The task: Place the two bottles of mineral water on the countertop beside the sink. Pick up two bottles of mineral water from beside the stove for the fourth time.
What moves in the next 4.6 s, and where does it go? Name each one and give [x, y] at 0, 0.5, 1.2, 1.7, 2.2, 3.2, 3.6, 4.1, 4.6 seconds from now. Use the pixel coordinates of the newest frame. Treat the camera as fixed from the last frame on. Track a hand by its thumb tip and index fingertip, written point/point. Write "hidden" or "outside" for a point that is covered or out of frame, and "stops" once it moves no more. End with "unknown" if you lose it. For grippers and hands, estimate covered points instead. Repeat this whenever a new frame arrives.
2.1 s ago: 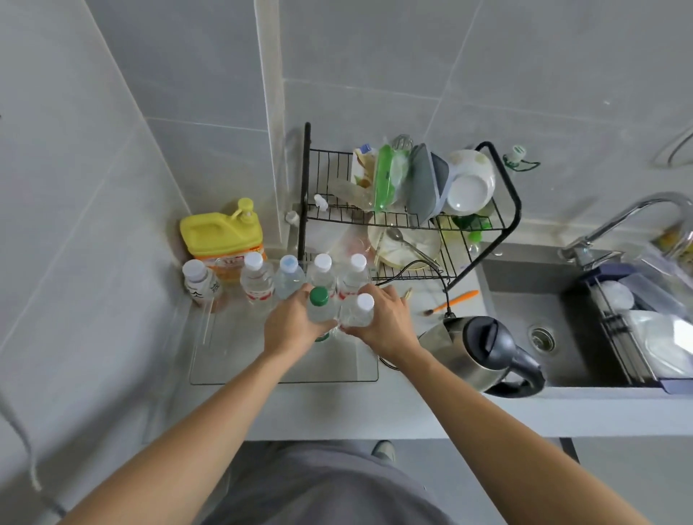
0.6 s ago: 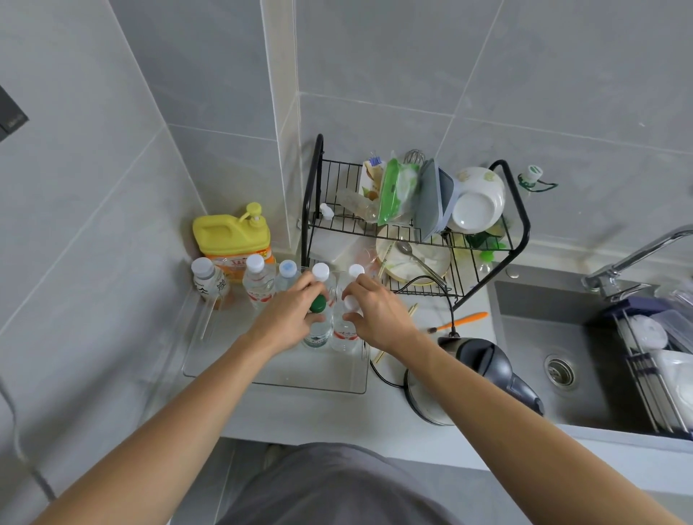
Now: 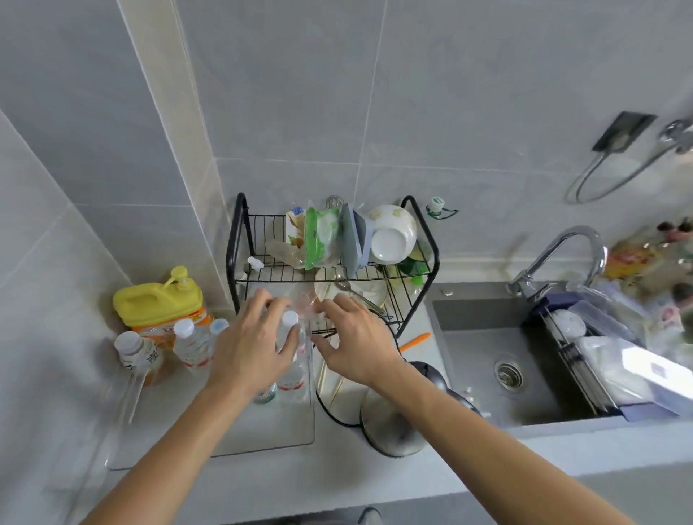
left hand: [296, 326]/[285, 309] [610, 400]/[621, 352] unknown
right hand: [313, 336]/[319, 311] [664, 457]/outside unknown

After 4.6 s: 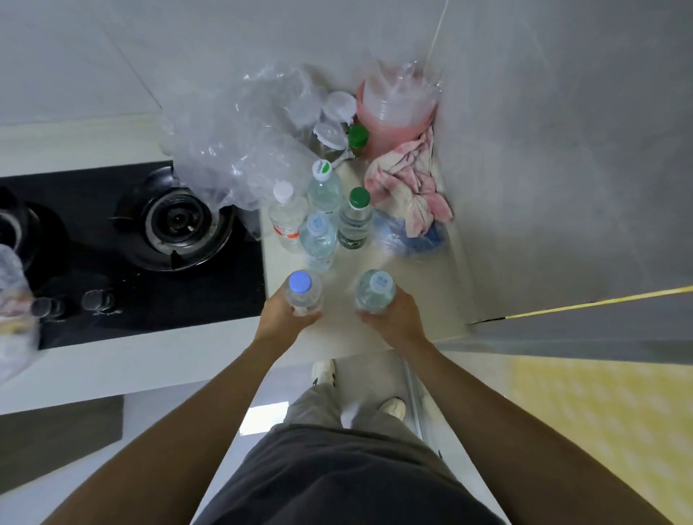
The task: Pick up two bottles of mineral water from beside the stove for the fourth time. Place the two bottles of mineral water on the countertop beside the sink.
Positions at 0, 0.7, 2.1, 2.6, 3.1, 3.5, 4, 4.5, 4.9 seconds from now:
clear water bottle with dark blue cap and white label: [303, 294] [210, 352] hidden hidden hidden hidden hidden hidden hidden
blue-tinted water bottle with light blue cap: [375, 292] [308, 296] hidden hidden hidden hidden hidden hidden hidden
left hand: [322, 316]/[312, 293] [262, 390]/[246, 369] unknown
right hand: [355, 315]/[372, 290] [300, 361]/[305, 318] unknown

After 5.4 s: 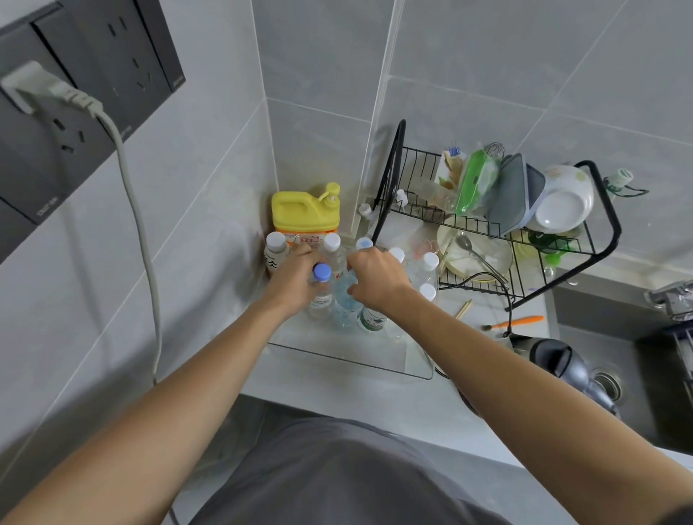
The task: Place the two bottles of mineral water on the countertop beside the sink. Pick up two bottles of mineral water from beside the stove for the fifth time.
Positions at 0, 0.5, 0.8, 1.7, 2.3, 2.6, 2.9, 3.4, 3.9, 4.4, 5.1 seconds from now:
clear water bottle with dark blue cap and white label: [319, 290] [320, 289] [322, 289] [310, 277] stops
blue-tinted water bottle with light blue cap: [346, 300] [347, 300] [347, 300] [356, 310] stops
left hand: [326, 288]/[328, 271] [329, 287]/[334, 266] [328, 285]/[336, 264] [434, 249]/[435, 219] outside unknown
right hand: [355, 285]/[357, 271] [355, 287]/[357, 273] [357, 285]/[358, 272] [499, 273]/[517, 253] outside unknown

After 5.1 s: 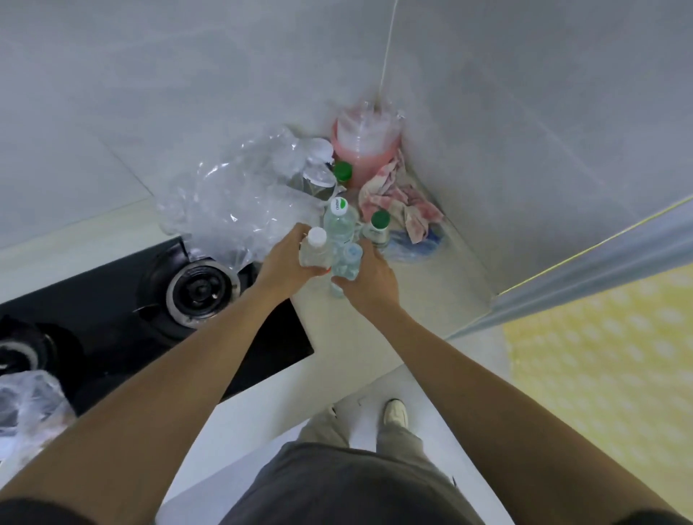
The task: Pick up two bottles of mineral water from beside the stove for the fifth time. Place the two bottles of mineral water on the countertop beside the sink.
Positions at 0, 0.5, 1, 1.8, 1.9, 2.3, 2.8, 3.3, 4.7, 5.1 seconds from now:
clear water bottle with white cap and red label: [315, 250] [320, 300] [319, 306] outside outside hidden hidden hidden hidden hidden
blue-tinted water bottle with light blue cap: [346, 265] [379, 303] [379, 299] outside outside hidden hidden hidden hidden hidden
left hand: [329, 273]/[313, 240] [340, 317]/[322, 286] [337, 330]/[326, 300] outside outside unknown
right hand: [335, 279]/[356, 252] [368, 319]/[382, 289] [366, 323]/[378, 293] outside outside unknown

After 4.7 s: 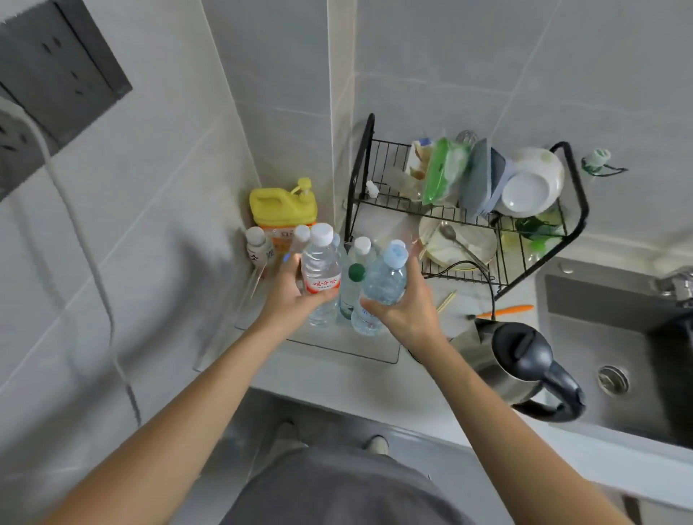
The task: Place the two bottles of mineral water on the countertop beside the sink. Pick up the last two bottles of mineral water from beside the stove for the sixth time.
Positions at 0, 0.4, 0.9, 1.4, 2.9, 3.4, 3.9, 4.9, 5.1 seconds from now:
clear water bottle with white cap and red label: [321, 273] [337, 300] [347, 315] [349, 319] hidden hidden hidden hidden hidden
blue-tinted water bottle with light blue cap: [382, 288] [372, 313] [381, 326] [383, 327] hidden hidden hidden hidden hidden
left hand: [337, 294]/[322, 265] [351, 319]/[339, 288] [360, 336]/[353, 304] [352, 313]/[357, 298] [491, 320]/[503, 276] outside unknown
right hand: [361, 302]/[387, 259] [353, 328]/[378, 283] [366, 345]/[385, 309] [382, 321]/[390, 302] [556, 359]/[589, 333] unknown

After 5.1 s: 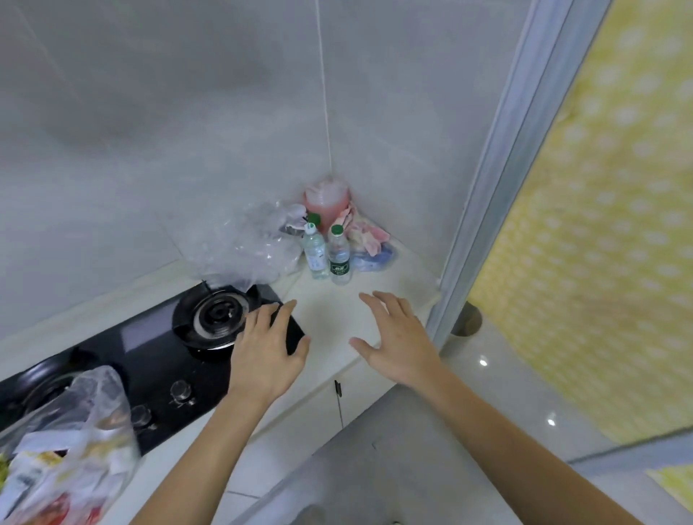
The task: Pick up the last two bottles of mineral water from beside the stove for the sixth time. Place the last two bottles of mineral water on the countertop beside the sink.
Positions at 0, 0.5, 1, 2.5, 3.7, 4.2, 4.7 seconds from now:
blue-tinted water bottle with white and green cap: [315, 251] [314, 246] [318, 259] [331, 327] outside hidden hidden
clear water bottle with green cap and green label: [339, 254] [338, 249] [338, 257] [351, 299] outside hidden hidden
left hand: [305, 339]/[290, 305] [317, 243]/[303, 226] [316, 236]/[308, 233] [345, 321]/[326, 308] outside unknown
right hand: [352, 339]/[364, 295] [337, 247]/[345, 224] [333, 237]/[335, 227] [343, 305]/[343, 289] outside unknown

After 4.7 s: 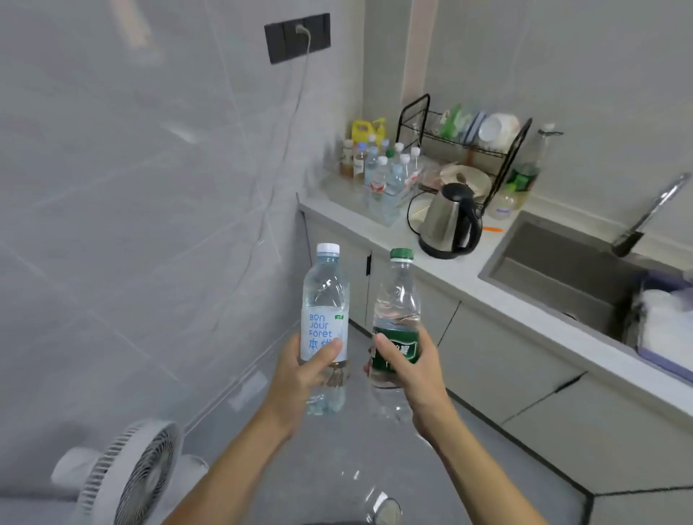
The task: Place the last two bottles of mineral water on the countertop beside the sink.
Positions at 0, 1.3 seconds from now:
blue-tinted water bottle with white and green cap: [325, 329] [347, 124]
clear water bottle with green cap and green label: [395, 333] [371, 130]
left hand: [339, 343]/[338, 338] [355, 123]/[349, 122]
right hand: [375, 339]/[385, 326] [366, 125]/[375, 123]

